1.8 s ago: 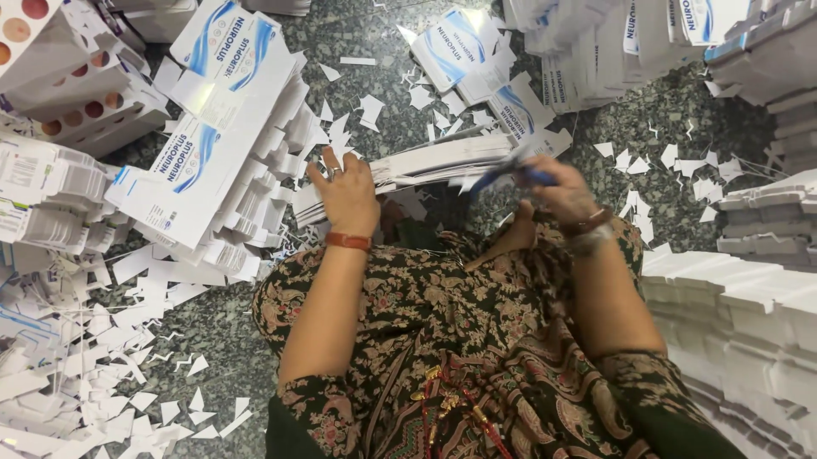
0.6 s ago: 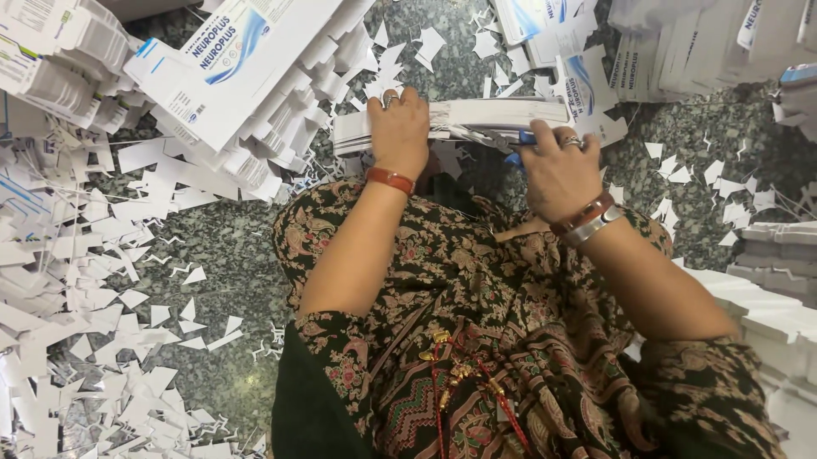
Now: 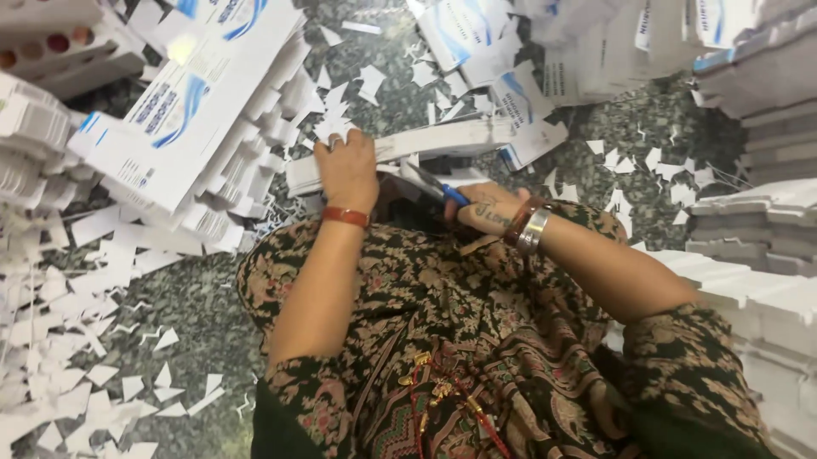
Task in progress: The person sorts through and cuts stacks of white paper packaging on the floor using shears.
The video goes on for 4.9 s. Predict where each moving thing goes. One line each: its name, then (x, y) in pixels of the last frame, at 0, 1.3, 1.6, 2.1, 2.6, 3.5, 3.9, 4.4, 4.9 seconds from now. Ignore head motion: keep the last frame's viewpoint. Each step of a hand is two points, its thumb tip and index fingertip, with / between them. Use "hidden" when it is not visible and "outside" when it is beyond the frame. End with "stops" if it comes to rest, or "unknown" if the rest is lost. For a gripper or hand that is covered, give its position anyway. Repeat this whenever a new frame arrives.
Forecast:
blue-handled shears: (440, 189) (445, 219) (433, 209) (417, 214) (462, 192) (428, 218) (419, 207) stops
left hand: (363, 156)/(364, 145) (361, 158)/(364, 152) (362, 159)/(365, 157) (358, 160)/(364, 153) (366, 165)/(362, 149) (368, 176)/(351, 146) (374, 174)/(357, 144) (368, 174)/(356, 147) (369, 178)/(354, 150)
right hand: (462, 219)/(453, 220) (464, 230)/(452, 224) (463, 221)/(459, 224) (467, 219)/(446, 211) (490, 215)/(474, 169) (471, 236)/(437, 216) (429, 186)/(427, 158) (429, 189)/(432, 148) (424, 166)/(430, 149)

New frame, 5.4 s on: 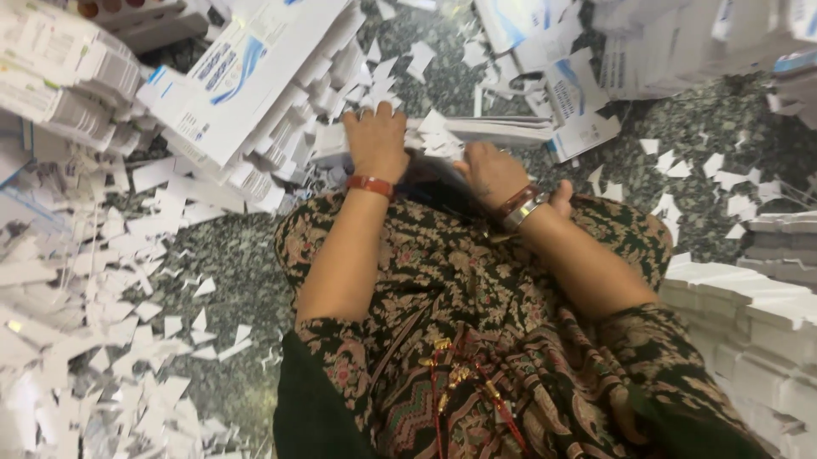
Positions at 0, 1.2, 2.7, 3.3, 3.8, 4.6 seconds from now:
stack of white die-cut carton blanks: (431, 134) (420, 135) (415, 152) (419, 154) (420, 144) (420, 130)
left hand: (399, 153)/(397, 127) (393, 132)/(398, 126) (457, 147)/(440, 139) (391, 123)/(409, 135) (433, 160)/(422, 111) (402, 169)/(380, 107)
right hand: (456, 165)/(471, 156) (469, 156)/(458, 158) (470, 175)/(475, 123) (469, 177)/(483, 139) (476, 165)/(492, 128) (498, 157)/(508, 105)

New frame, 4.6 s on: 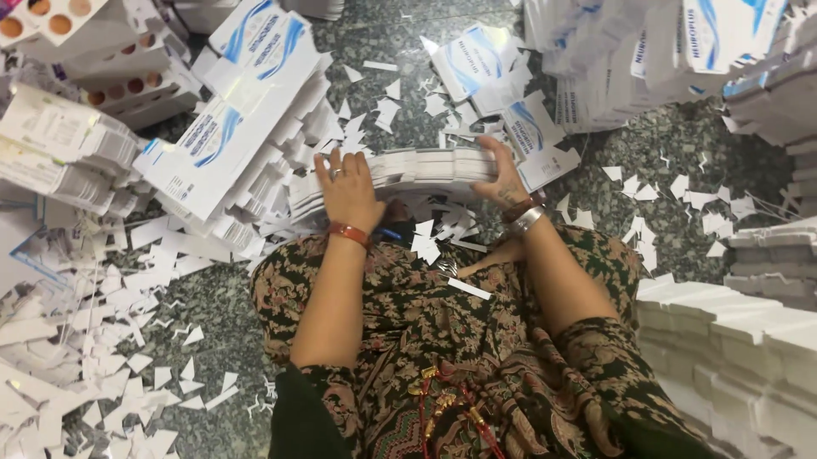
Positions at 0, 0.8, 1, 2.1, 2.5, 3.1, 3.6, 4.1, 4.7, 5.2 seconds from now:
stack of white die-cut carton blanks: (398, 168) (393, 182) (388, 178) (379, 179) (371, 173) (378, 183) (382, 183) (387, 180) stops
left hand: (384, 206)/(358, 152) (380, 198)/(379, 163) (389, 203)/(378, 151) (423, 249)/(408, 204) (393, 218)/(381, 178) (398, 199)/(390, 184) (394, 193)/(391, 194) (398, 198)/(396, 187) (395, 187)/(385, 189) (408, 202)/(406, 189)
right hand: (475, 187)/(479, 138) (437, 205)/(441, 153) (440, 197)/(440, 161) (427, 190)/(436, 158) (429, 189)/(435, 154) (433, 194)/(439, 158) (433, 199)/(437, 162) stops

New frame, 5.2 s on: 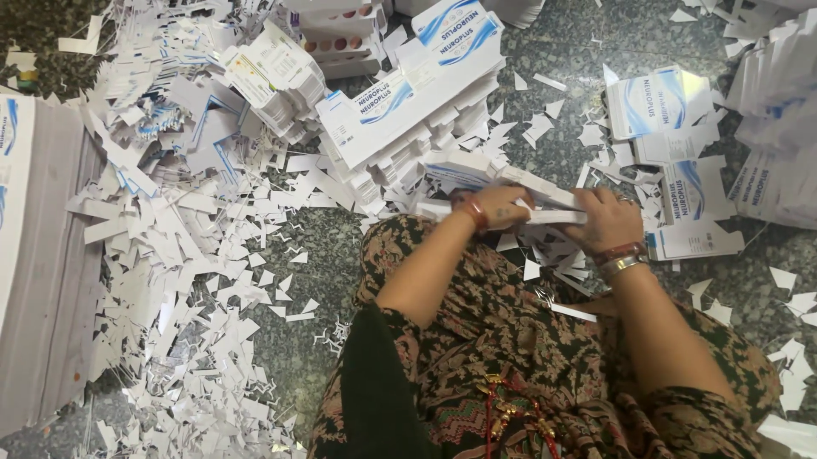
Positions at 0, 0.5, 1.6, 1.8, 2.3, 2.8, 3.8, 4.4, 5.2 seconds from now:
stack of white die-cut carton blanks: (521, 191) (511, 191) (518, 190) (521, 191) (524, 189) (525, 188) (547, 191) (530, 201) (538, 200)
left hand: (530, 219)/(531, 207) (550, 218)/(544, 208) (530, 213)/(525, 202) (532, 210)/(528, 204) (538, 207)/(531, 203) (543, 199)/(530, 194) (532, 212)/(519, 158) (520, 210)/(518, 187) (521, 216)/(527, 154)
right hand: (556, 229)/(575, 194) (564, 232)/(577, 196) (561, 233)/(579, 198) (558, 231)/(581, 198) (559, 233)/(583, 199) (574, 238)/(588, 200) (571, 229)/(599, 197) (563, 236)/(579, 204) (566, 237)/(582, 204)

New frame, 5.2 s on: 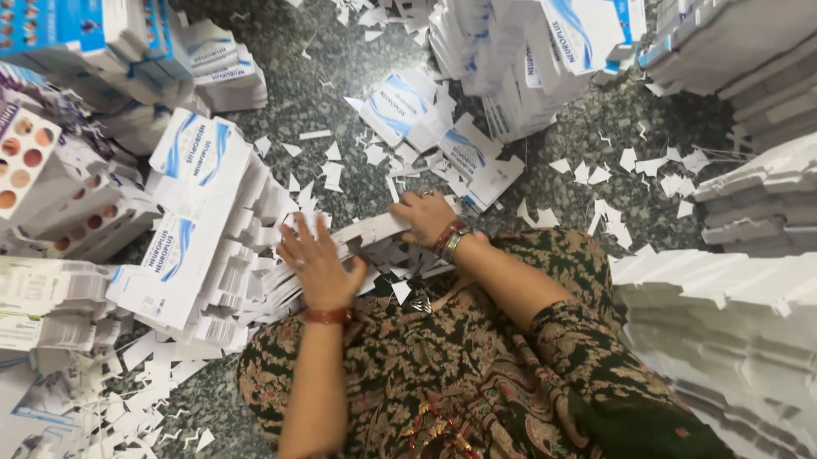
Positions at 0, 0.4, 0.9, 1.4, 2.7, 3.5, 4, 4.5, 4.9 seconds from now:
left hand: (356, 257)/(314, 215) (332, 277)/(303, 236) (349, 269)/(313, 236) (374, 282)/(339, 242) (343, 248)/(337, 246) (342, 240)/(340, 240) (357, 237)/(351, 231) (364, 238)/(361, 241) (369, 228)/(359, 230)

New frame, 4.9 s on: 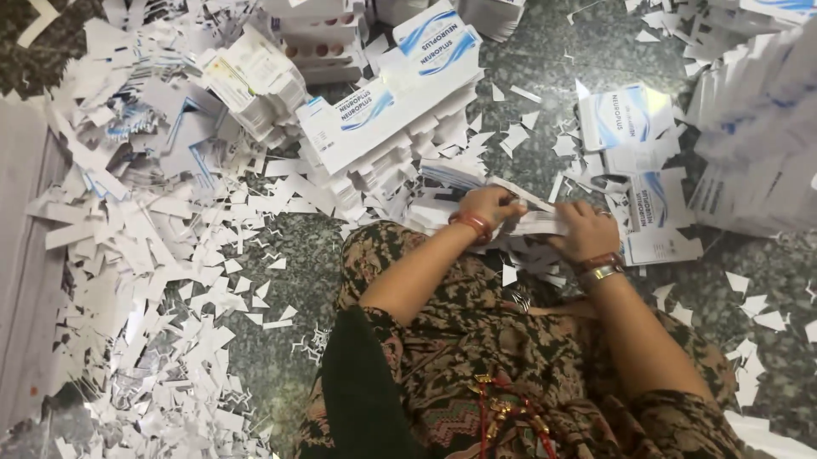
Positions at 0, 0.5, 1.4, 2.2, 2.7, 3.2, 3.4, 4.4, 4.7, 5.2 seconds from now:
stack of white die-cut carton blanks: (513, 207) (518, 208) (512, 203) (517, 209) (528, 219) (518, 219) (514, 220) (517, 215) (517, 203) (531, 203)
left hand: (527, 210)/(511, 205) (527, 204)/(507, 207) (512, 219)/(500, 167) (512, 191)/(501, 185) (547, 218)/(519, 211) (521, 211)/(523, 203) (509, 212)/(519, 202) (522, 191)/(498, 190) (496, 198)/(478, 173) (483, 215)/(498, 172)
right hand: (551, 243)/(559, 208) (555, 249)/(567, 213) (542, 238)/(559, 203) (551, 238)/(559, 211) (543, 245)/(558, 213) (540, 244)/(554, 213) (535, 246)/(548, 217) (538, 244)/(545, 214) (556, 237)/(565, 204) (562, 232)/(584, 180)

